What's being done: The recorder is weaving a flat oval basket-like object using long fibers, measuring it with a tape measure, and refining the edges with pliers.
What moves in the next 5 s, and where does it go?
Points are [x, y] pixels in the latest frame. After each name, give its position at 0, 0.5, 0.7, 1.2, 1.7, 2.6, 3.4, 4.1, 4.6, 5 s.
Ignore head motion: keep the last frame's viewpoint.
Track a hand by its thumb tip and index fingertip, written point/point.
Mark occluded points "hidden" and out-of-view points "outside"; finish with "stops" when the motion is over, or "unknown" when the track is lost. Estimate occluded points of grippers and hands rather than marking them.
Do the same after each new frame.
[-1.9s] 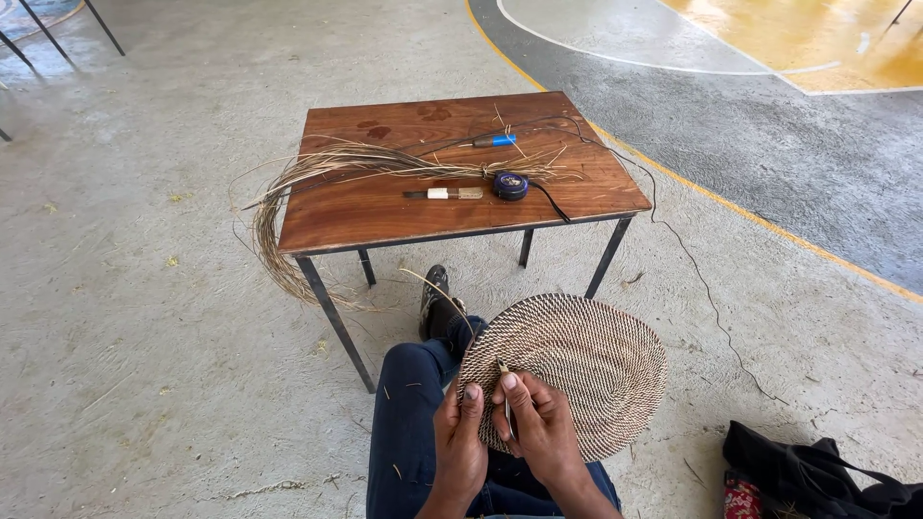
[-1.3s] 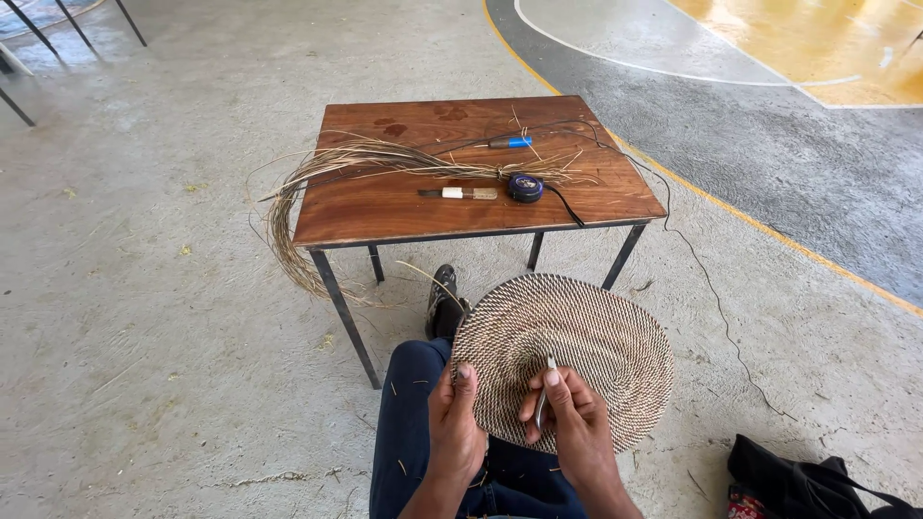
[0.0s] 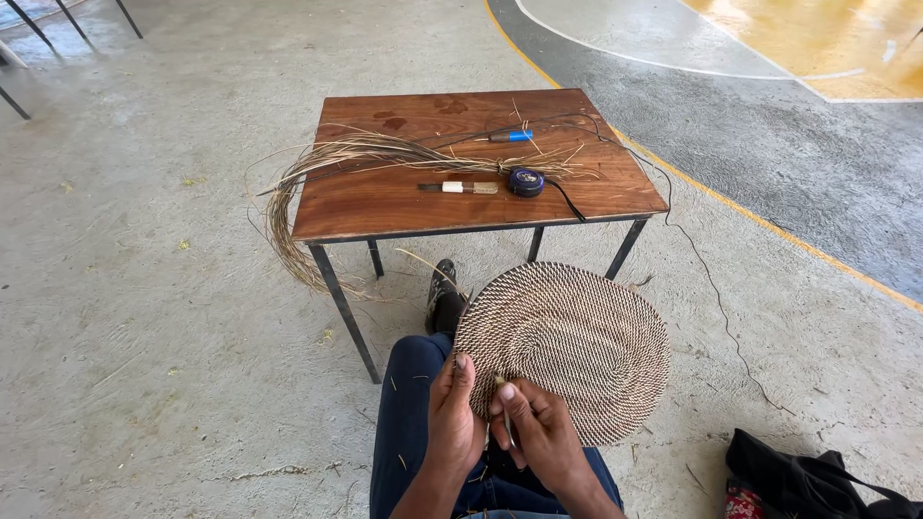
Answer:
oval woven mat: [561, 353] [566, 354] [567, 360] [552, 354] [473, 375] [504, 379] [521, 365] [517, 372] [488, 431] [531, 340]
small metal pliers: [506, 404] [521, 392] [514, 391] [532, 390] [602, 357] [605, 354] [628, 355] [628, 393] [573, 397] [536, 400]
left hand: [460, 358]/[475, 373] [456, 360]/[476, 377] [452, 355]/[475, 370] [439, 354]/[458, 355] [442, 304]/[445, 304] [475, 333]/[474, 310] [459, 372]/[466, 360] [450, 375]/[459, 355] [442, 372]/[459, 342] [458, 355]/[469, 328]
right hand: [507, 386]/[493, 412] [522, 381]/[505, 395] [515, 383]/[501, 396] [532, 379]/[518, 395] [581, 350]/[571, 354] [577, 351]/[576, 355] [609, 352]/[601, 344] [579, 387]/[592, 373] [518, 513]/[518, 493] [538, 389]/[520, 400]

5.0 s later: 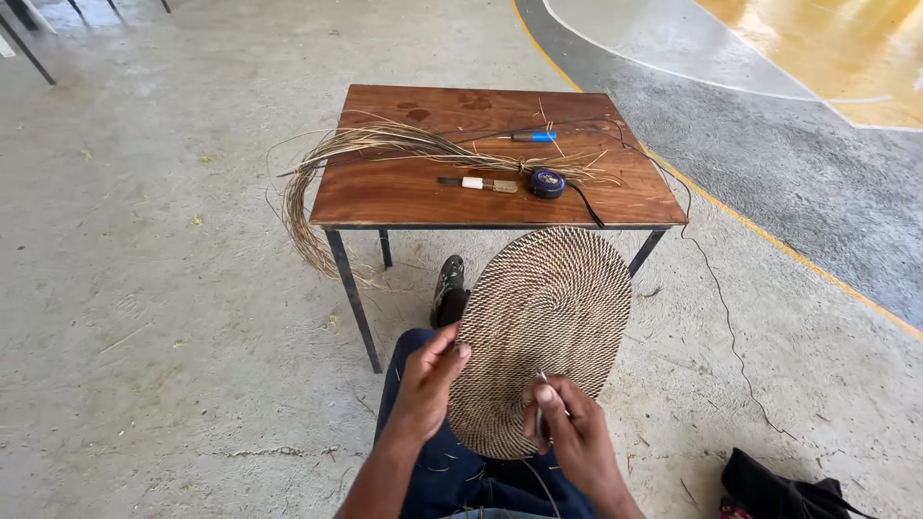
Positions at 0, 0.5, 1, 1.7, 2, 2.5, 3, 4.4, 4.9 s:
oval woven mat: [541, 340] [549, 339] [546, 341] [539, 342] [552, 354] [541, 376] [538, 357] [485, 303] [518, 309]
small metal pliers: [542, 401] [521, 385] [522, 390] [525, 385] [529, 391] [602, 279] [520, 349] [628, 346] [635, 349]
left hand: [467, 351]/[478, 325] [475, 368]/[486, 340] [475, 376]/[485, 347] [479, 372]/[486, 345] [478, 371]/[489, 343] [474, 380]/[483, 351] [467, 364]/[475, 336] [402, 327]/[411, 302] [467, 379]/[481, 365]
right hand: [545, 389]/[526, 399] [519, 377]/[503, 388] [520, 376]/[503, 395] [540, 371]/[518, 398] [530, 380]/[501, 386] [616, 263]/[591, 270] [527, 339]/[508, 348] [598, 352]/[603, 342] [612, 338]/[615, 339]

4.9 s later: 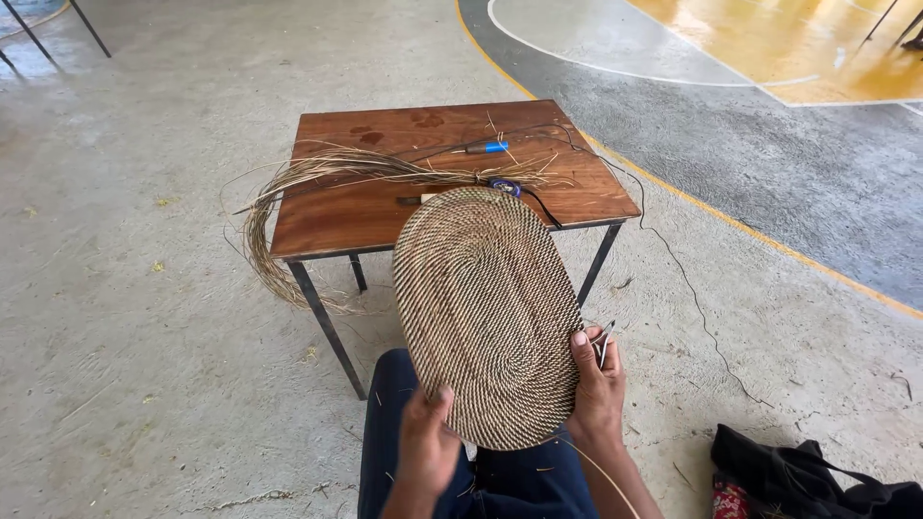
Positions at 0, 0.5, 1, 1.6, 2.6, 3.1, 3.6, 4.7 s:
oval woven mat: [487, 317] [459, 291] [480, 276] [485, 278] [494, 298] [493, 300] [479, 301] [418, 314]
small metal pliers: [603, 345] [562, 352] [514, 407] [516, 404] [519, 395] [517, 399] [535, 399] [576, 384]
left hand: [443, 393]/[457, 377] [457, 392]/[454, 367] [439, 384]/[439, 359] [443, 386]/[440, 362] [448, 390]/[445, 365] [449, 393]/[446, 369] [435, 390]/[433, 362] [385, 396]/[385, 377]
right hand: [579, 336]/[583, 337] [562, 356]/[544, 359] [505, 407]/[499, 412] [511, 391]/[503, 412] [519, 386]/[505, 400] [516, 387]/[503, 404] [535, 385]/[521, 404] [567, 374]/[558, 393]

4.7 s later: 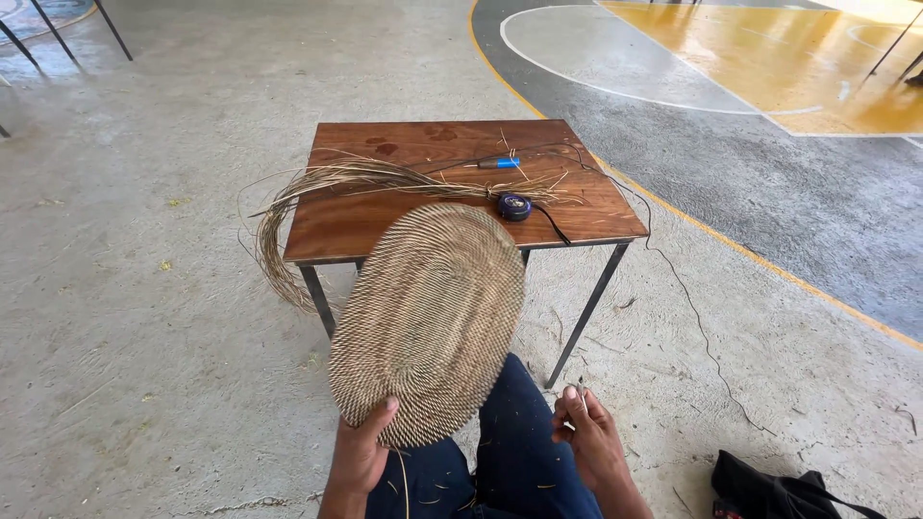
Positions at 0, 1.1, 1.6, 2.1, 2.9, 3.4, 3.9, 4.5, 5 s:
oval woven mat: [428, 324] [475, 459] [467, 459] [472, 463] [472, 463] [472, 463] [472, 463] [488, 411] [488, 379]
small metal pliers: [581, 399] hidden [440, 227] stops
dark blue tape measure: [513, 206] [513, 206] [502, 206] [556, 227] outside outside outside [545, 506] [614, 487]
left hand: [390, 406]/[391, 386] [402, 420]/[408, 418] [392, 427]/[390, 417] [271, 438]/[272, 430] [508, 518]/outside [431, 431]/[426, 444] [473, 375]/[464, 383] [445, 358]/[444, 330] [423, 341]/[426, 318]
right hand: [572, 390]/[563, 409] [429, 234]/[421, 219] [487, 222]/[505, 187] [546, 237]/[558, 206] outside/[518, 482] outside outside/[575, 518] [543, 501]/[537, 481] [608, 497]/[589, 468]

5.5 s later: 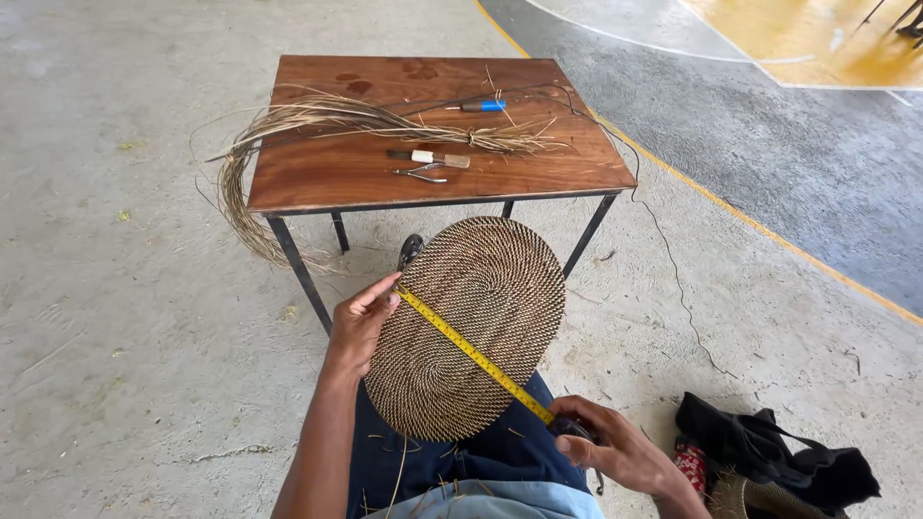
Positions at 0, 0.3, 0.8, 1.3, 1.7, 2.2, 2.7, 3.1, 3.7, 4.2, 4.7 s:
oval woven mat: [463, 329] [459, 330] [478, 318] [467, 290] [442, 255] [435, 252] [435, 252] [437, 253] [439, 253] [441, 256] [443, 271]
dark blue tape measure: [573, 431] [582, 416] [560, 400] [523, 397] [511, 425] [513, 438] stops
left hand: [399, 301]/[398, 277] [392, 305]/[392, 282] [402, 314]/[408, 299] [399, 321]/[409, 306] [374, 294]/[385, 292] [361, 289]/[370, 283] [362, 287]/[370, 280] [363, 288]/[373, 279] [364, 289]/[374, 281] [367, 290]/[376, 281] [372, 301]/[382, 297]
right hand: [562, 441]/[551, 424] [572, 427]/[561, 405] [561, 408]/[548, 385] [523, 388]/[514, 373] [504, 431]/[500, 406] [507, 442]/[513, 417] [506, 438]/[510, 418] [507, 442]/[510, 420] [505, 442]/[507, 419] [499, 445]/[504, 421] [508, 448]/[508, 419]

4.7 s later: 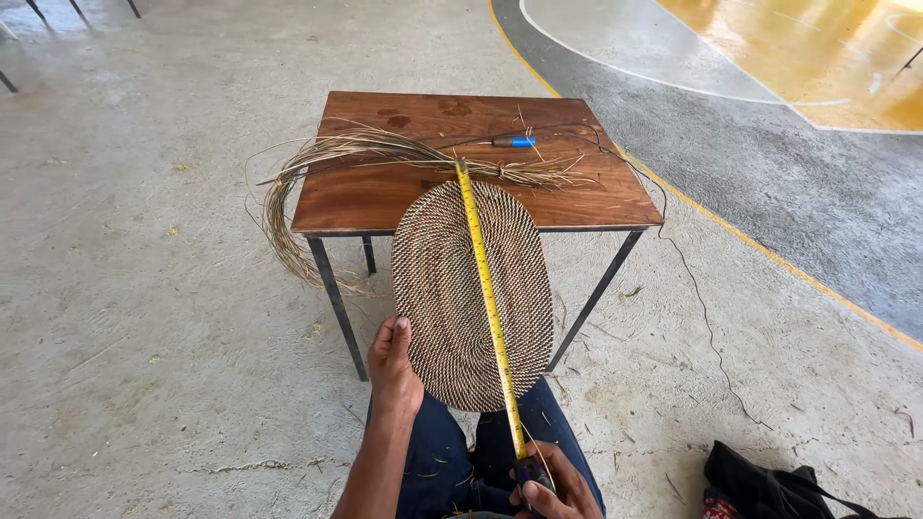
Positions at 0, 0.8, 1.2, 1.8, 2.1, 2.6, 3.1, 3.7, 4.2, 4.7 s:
oval woven mat: [472, 296] [435, 328] [428, 322] [427, 391] [430, 378] [438, 365] [433, 322] [484, 308] [489, 377] [450, 317]
dark blue tape measure: [532, 476] [565, 484] [671, 491] [574, 225] [553, 193] [540, 183] [547, 184] stops
left hand: [402, 322]/[411, 318] [367, 356]/[373, 352] [359, 349]/[367, 341] [349, 384]/[362, 379] [354, 379]/[364, 372] [357, 374]/[368, 372] [356, 334]/[366, 325] [416, 339]/[424, 331] [439, 422]/[446, 436] [426, 387]/[431, 400]
right hand: [528, 477]/[529, 448] [571, 476]/[564, 446] [671, 452]/[657, 456] [545, 241]/[568, 207] [527, 206]/[554, 177] [514, 196]/[546, 159] [574, 159]/[589, 142] [566, 377]/[549, 367] [586, 366]/[570, 365] [578, 363]/[560, 353]

